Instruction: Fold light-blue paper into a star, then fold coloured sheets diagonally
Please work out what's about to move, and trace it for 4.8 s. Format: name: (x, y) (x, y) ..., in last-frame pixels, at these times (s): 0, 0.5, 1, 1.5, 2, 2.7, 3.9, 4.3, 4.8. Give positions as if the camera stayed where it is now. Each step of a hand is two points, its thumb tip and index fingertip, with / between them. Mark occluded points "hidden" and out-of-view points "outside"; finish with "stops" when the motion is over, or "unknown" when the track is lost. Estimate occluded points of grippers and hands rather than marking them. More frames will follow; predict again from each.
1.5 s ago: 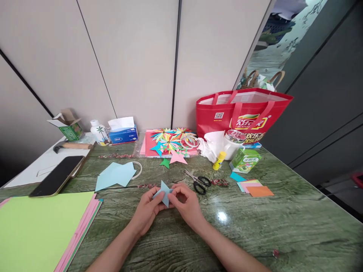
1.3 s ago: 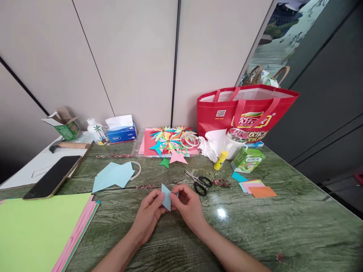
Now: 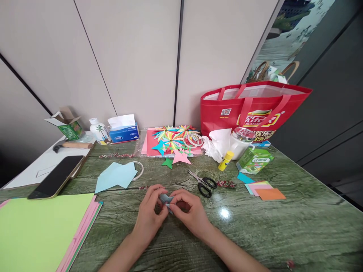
left hand: (165, 205)/(168, 196) (162, 206)/(169, 197) (163, 207)/(170, 193) (164, 206)/(169, 193) (164, 206)/(169, 191) (171, 196)/(172, 204) (176, 202)/(170, 204) (177, 206)/(171, 204) (180, 208)/(172, 207)
right hand: (171, 206)/(170, 209) (171, 208)/(168, 206) (172, 207)/(170, 204) (172, 206)/(172, 203) (170, 207)/(173, 204) (175, 198)/(174, 194) (174, 200)/(175, 196) (173, 201)/(176, 195) (174, 201)/(177, 198)

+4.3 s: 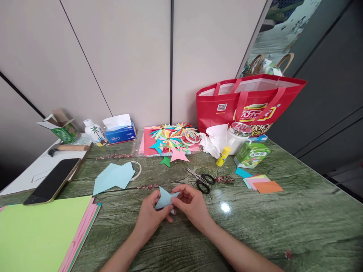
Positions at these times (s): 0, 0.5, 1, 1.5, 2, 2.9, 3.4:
light-blue origami star: (166, 199) (169, 200) (166, 201) (165, 200) (165, 200) (169, 205) (173, 207)
left hand: (175, 205)/(169, 203) (178, 206)/(170, 206) (174, 202)/(172, 205) (172, 199)/(172, 203) (170, 198)/(172, 201) (169, 194)/(167, 204) (174, 201)/(171, 211)
right hand: (171, 199)/(174, 194) (171, 200)/(175, 196) (173, 198)/(175, 197) (174, 193)/(175, 196) (170, 200)/(172, 199) (172, 196)/(177, 203) (174, 193)/(182, 203)

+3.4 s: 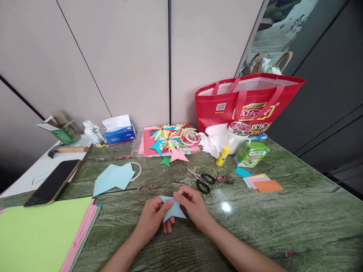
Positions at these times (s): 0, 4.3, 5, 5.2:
light-blue origami star: (172, 208) (160, 196) (166, 195) (168, 197)
left hand: (174, 202)/(171, 211) (156, 190)/(159, 201) (171, 198)/(164, 210) (168, 196)/(168, 207)

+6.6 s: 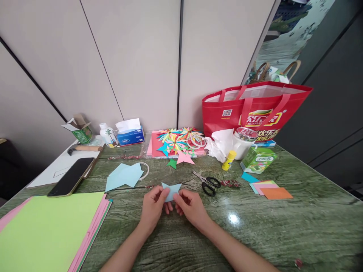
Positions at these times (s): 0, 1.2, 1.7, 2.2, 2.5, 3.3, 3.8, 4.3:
light-blue origami star: (171, 191) (166, 197) hidden hidden hidden hidden hidden hidden
light-blue paper sheet: (131, 175) (131, 175) (131, 175) (131, 175) (129, 172) (144, 166) (176, 185) (172, 189)
light-blue paper sheet: (116, 178) (116, 178) (116, 178) (116, 178) (113, 180) (176, 194) (179, 202) (178, 206)
right hand: (175, 193)/(177, 204) (183, 193)/(177, 186) (166, 218)/(159, 220) (158, 238)/(155, 240) (163, 235)/(161, 234) (184, 192)/(181, 186) (185, 194)/(182, 187) (181, 204)/(177, 197)

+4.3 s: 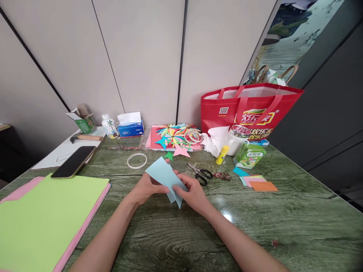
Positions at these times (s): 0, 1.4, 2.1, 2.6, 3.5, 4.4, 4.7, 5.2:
light-blue paper sheet: (166, 177) (166, 184) (174, 190) stops
light-blue paper sheet: (171, 190) (172, 177) (174, 179) stops
left hand: (170, 189)/(170, 163) (167, 174)/(164, 170) (175, 181)/(171, 178) (170, 175)/(168, 172) (169, 175)/(167, 172) (169, 174)/(168, 173) stops
right hand: (173, 187)/(171, 182) (167, 199)/(165, 187) (167, 195)/(170, 195) (167, 196)/(170, 198) (167, 195)/(171, 198) (168, 191)/(168, 193) (169, 192)/(169, 194) (169, 191)/(170, 196)

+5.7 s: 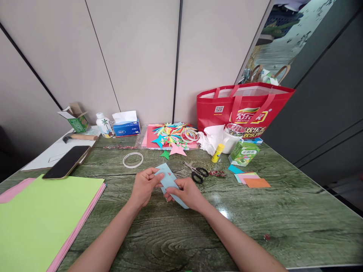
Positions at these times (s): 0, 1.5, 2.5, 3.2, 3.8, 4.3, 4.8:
light-blue paper sheet: (171, 187) (174, 188) (173, 189) (159, 173) stops
light-blue paper sheet: (170, 179) (168, 185) stops
left hand: (166, 174)/(165, 174) (169, 181)/(167, 172) (167, 177)/(164, 174) (163, 172)/(164, 174) stops
right hand: (166, 190)/(167, 195) (168, 189)/(170, 192) (167, 190)/(168, 192) (169, 182)/(170, 182) (169, 180)/(171, 184) stops

